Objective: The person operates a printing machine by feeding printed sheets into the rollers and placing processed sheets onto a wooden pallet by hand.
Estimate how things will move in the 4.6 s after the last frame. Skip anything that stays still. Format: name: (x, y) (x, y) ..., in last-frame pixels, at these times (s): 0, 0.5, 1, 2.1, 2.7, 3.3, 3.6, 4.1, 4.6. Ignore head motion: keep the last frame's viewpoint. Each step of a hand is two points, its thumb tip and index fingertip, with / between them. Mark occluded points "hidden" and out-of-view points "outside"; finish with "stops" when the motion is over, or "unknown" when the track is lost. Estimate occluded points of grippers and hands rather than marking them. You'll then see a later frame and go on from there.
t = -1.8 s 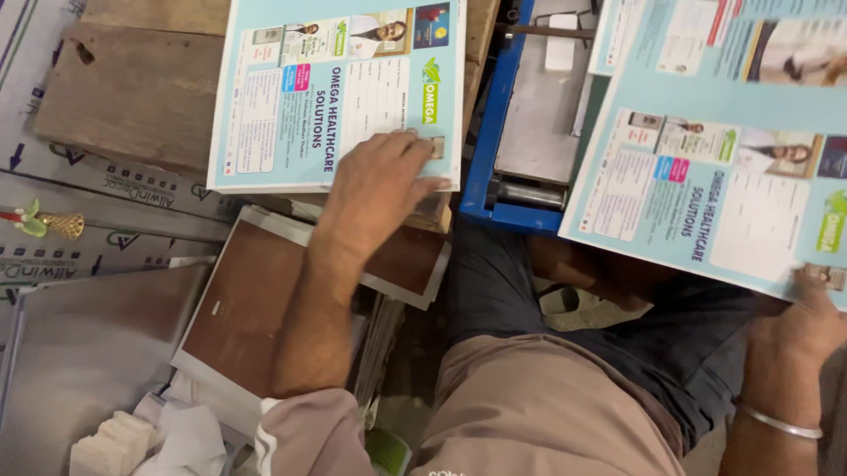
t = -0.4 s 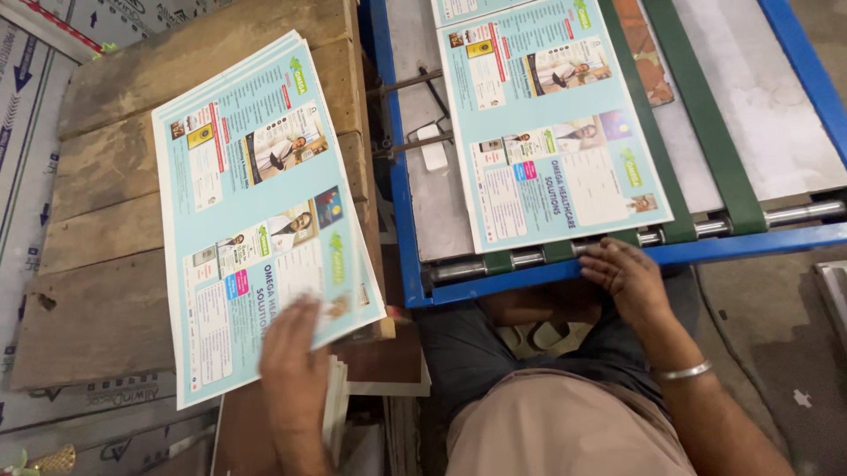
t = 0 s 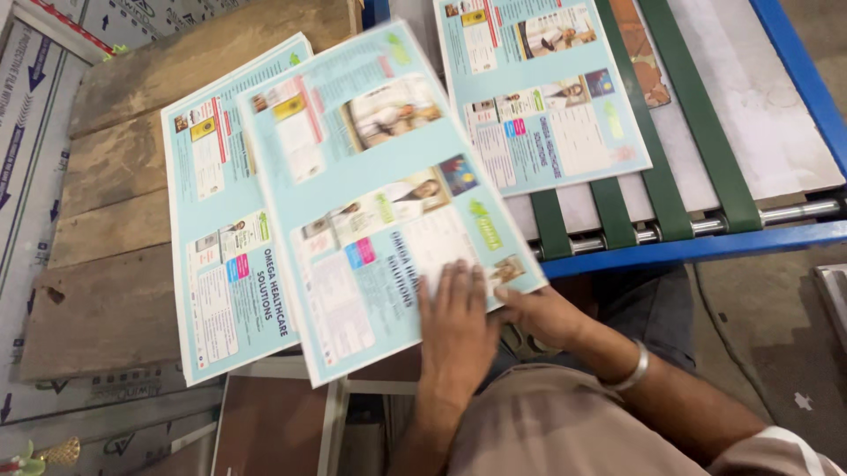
light blue printed sheet: (377, 198) (571, 152) (564, 193) (521, 99) (521, 99) (521, 99) hidden hidden hidden
light blue printed sheet: (218, 218) (218, 218) (273, 204) (338, 210) (560, 147) (557, 183) (553, 150) (536, 96) (536, 96)
light blue printed sheet: hidden hidden hidden (200, 225) (254, 195) (265, 200) (266, 200) (260, 204) (391, 178)
left hand: (486, 314)/(468, 271) (356, 304)/(351, 280) (349, 304)/(351, 284) (469, 308)/(455, 273) (347, 291)/(335, 269) (355, 303)/(347, 286) (365, 315)/(353, 289) (312, 313)/(309, 285) (498, 321)/(477, 281)
right hand: (506, 284)/(491, 270) (666, 230)/(675, 217) (663, 296)/(672, 284) (509, 292)/(488, 272) (675, 229)/(683, 214) (669, 285)/(671, 278) (650, 229)/(656, 221) (611, 232)/(599, 228) (520, 272)/(513, 254)

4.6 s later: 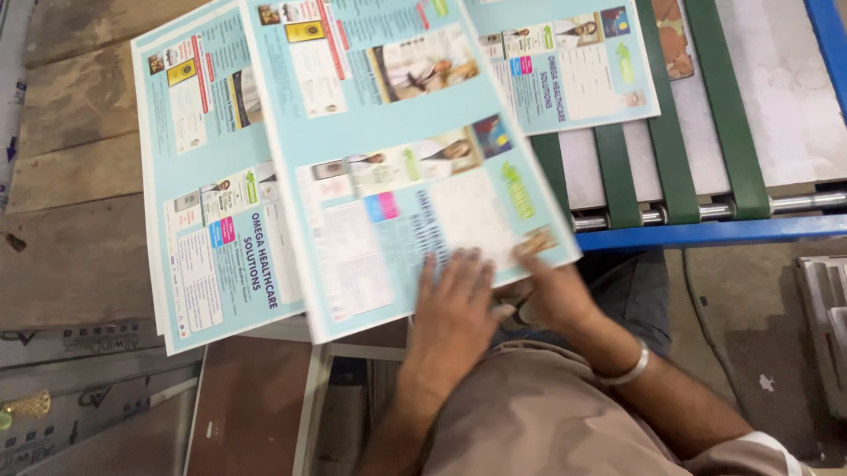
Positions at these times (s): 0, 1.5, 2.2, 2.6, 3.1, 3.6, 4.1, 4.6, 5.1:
light blue printed sheet: (397, 143) (562, 76) (571, 46) (571, 46) (571, 46) hidden hidden hidden hidden
light blue printed sheet: (218, 172) (248, 163) (407, 162) (588, 119) (575, 152) (572, 83) (554, 44) stops
light blue printed sheet: hidden hidden (233, 162) (233, 162) (263, 140) (261, 148) (305, 156) (537, 114) (580, 166)
light blue printed sheet: hidden hidden hidden hidden hidden hidden (176, 195) (176, 195) (265, 155)
left hand: (501, 304)/(482, 261) (354, 295)/(348, 263) (493, 318)/(474, 269) (353, 273)/(346, 247) (352, 272)/(351, 255) (370, 289)/(357, 259) (424, 270)/(420, 250) (379, 291)/(360, 255) (362, 279)/(352, 249)
right hand: (525, 252)/(518, 232) (637, 187)/(627, 184) (543, 245)/(540, 221) (679, 213)/(695, 200) (658, 264)/(668, 251) (634, 190)/(625, 186) (538, 270)/(512, 249) (658, 206)/(665, 194) (682, 277)/(688, 266)

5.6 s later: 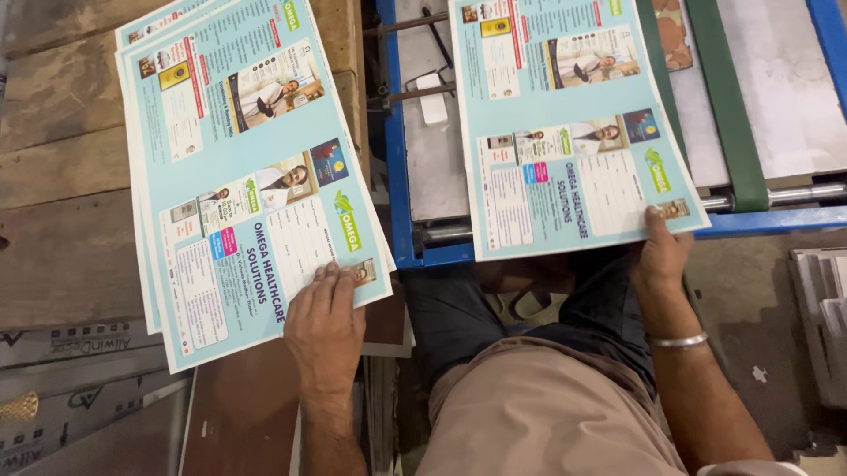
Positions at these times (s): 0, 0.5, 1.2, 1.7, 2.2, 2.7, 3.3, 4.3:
light blue printed sheet: (572, 108) (548, 62) (548, 62) (548, 62) hidden hidden hidden hidden
light blue printed sheet: (251, 175) (248, 192) (556, 118) (571, 166) (567, 109) (556, 58) (556, 58) hidden
light blue printed sheet: hidden hidden (235, 165) (249, 169) (248, 169) (234, 185) (493, 143) (563, 121)
left hand: (355, 294)/(348, 271) (356, 282)/(359, 255) (352, 279)/(343, 250) (360, 288)/(350, 259) (361, 289)/(351, 263) (330, 284)/(325, 257) (378, 294)/(350, 257) (335, 285)/(333, 257)
right hand: (651, 209)/(656, 198) (549, 256)/(528, 238) (667, 213)/(677, 198) (671, 282)/(679, 270) (653, 206)/(664, 194) (546, 255)/(526, 241) (643, 211)/(642, 201) (657, 216)/(659, 205)

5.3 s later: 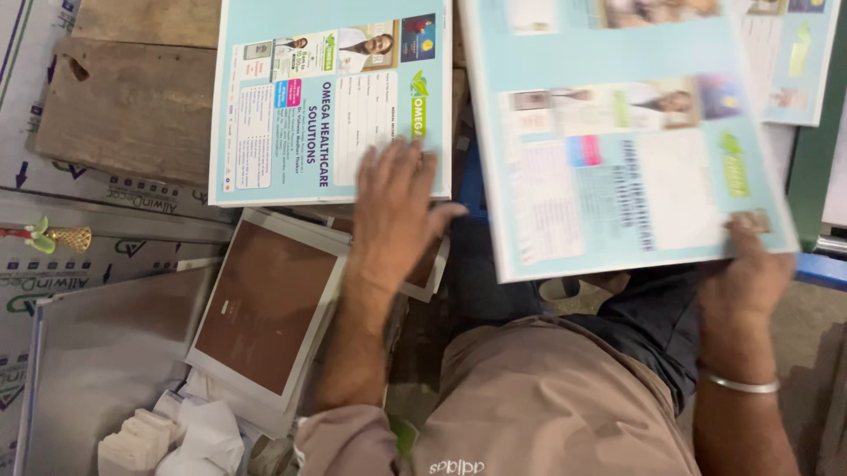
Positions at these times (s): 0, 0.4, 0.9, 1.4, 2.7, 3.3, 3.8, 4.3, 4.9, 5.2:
light blue printed sheet: (619, 73) (731, 131) (697, 154) (715, 75) outside outside hidden hidden hidden hidden
light blue printed sheet: (333, 73) (360, 30) (360, 33) (367, 32) (753, 126) (738, 109) outside stops
light blue printed sheet: hidden hidden hidden hidden outside outside outside outside (772, 105) (735, 147)
light blue printed sheet: hidden hidden hidden hidden hidden hidden hidden (313, 33) (313, 33) (365, 25)
left hand: (468, 215)/(441, 158) (434, 163)/(423, 146) (431, 186)/(426, 170) (427, 211)/(428, 176) (430, 190)/(438, 171) (420, 197)/(422, 168) (405, 210)/(415, 177) (571, 263)/(568, 208) (427, 188)/(429, 157) (421, 188)/(430, 165)
right hand: (736, 220)/(744, 200) (792, 286)/(811, 270) (757, 301)/(763, 293) (751, 231)/(741, 221) (779, 283)/(798, 273) (753, 263)/(768, 254) (714, 223)/(699, 213) (586, 247)/(573, 223) (783, 272)/(800, 256) (748, 314)/(759, 300)

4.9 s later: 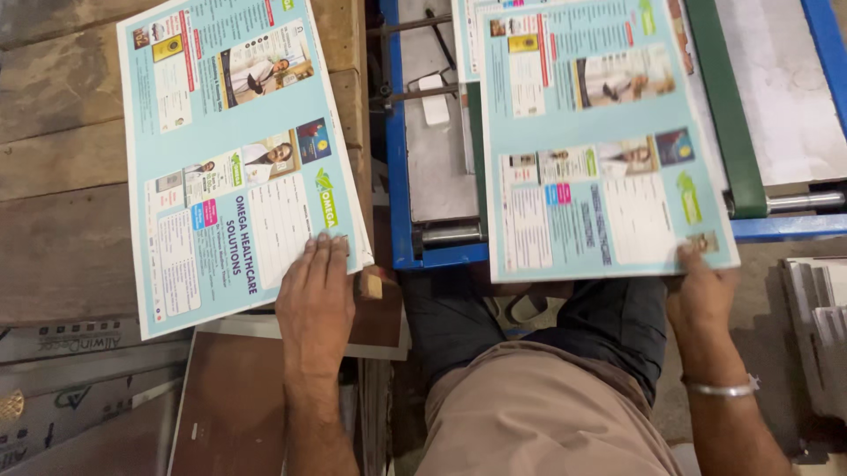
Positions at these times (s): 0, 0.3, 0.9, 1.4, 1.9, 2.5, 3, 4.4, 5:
light blue printed sheet: (598, 132) (583, 172) (570, 92) (558, 23) (558, 23) (558, 23) hidden hidden hidden
light blue printed sheet: (236, 145) (237, 148) (238, 149) (365, 156) (586, 113) (578, 170) (570, 104) outside outside
light blue printed sheet: hidden hidden hidden (179, 158) (179, 158) (240, 141) (241, 140) (596, 144) (588, 113)
left hand: (346, 268)/(339, 240) (341, 270)/(342, 247) (332, 282)/(330, 255) (483, 296)/(470, 250) (368, 260)/(345, 227) (344, 262)/(340, 241) (356, 277)/(346, 243) (340, 259)/(339, 236) (349, 272)/(345, 244)
right hand: (683, 248)/(693, 229) (671, 292)/(677, 276) (633, 215)/(623, 209) (516, 278)/(503, 254) (666, 226)/(685, 208) (664, 287)/(673, 273) (641, 206)/(637, 198) (683, 264)/(693, 251) (656, 227)/(663, 217)

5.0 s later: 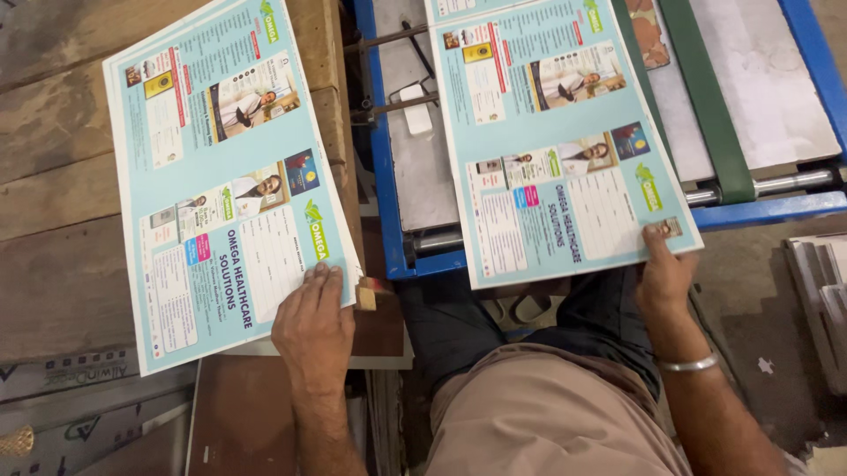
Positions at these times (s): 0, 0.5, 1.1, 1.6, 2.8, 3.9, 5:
light blue printed sheet: (556, 135) (536, 80) (536, 80) (536, 80) hidden hidden hidden
light blue printed sheet: (222, 175) (204, 187) (381, 182) (566, 154) (536, 59) (536, 59) hidden
light blue printed sheet: hidden hidden (211, 174) (223, 166) (247, 164) (567, 176) (538, 54)
light blue printed sheet: hidden hidden hidden hidden (151, 213) (151, 213) (228, 163)
left hand: (340, 296)/(335, 269) (282, 298)/(282, 270) (442, 305)/(415, 261) (332, 278)/(327, 253) (338, 265)/(332, 235) (341, 270)/(317, 240) (305, 276)/(304, 247)
right hand: (647, 230)/(654, 219) (593, 242)/(580, 232) (576, 235)/(575, 228) (676, 260)/(687, 244) (554, 255)/(535, 241) (667, 285)/(674, 271) (577, 241)/(562, 231)

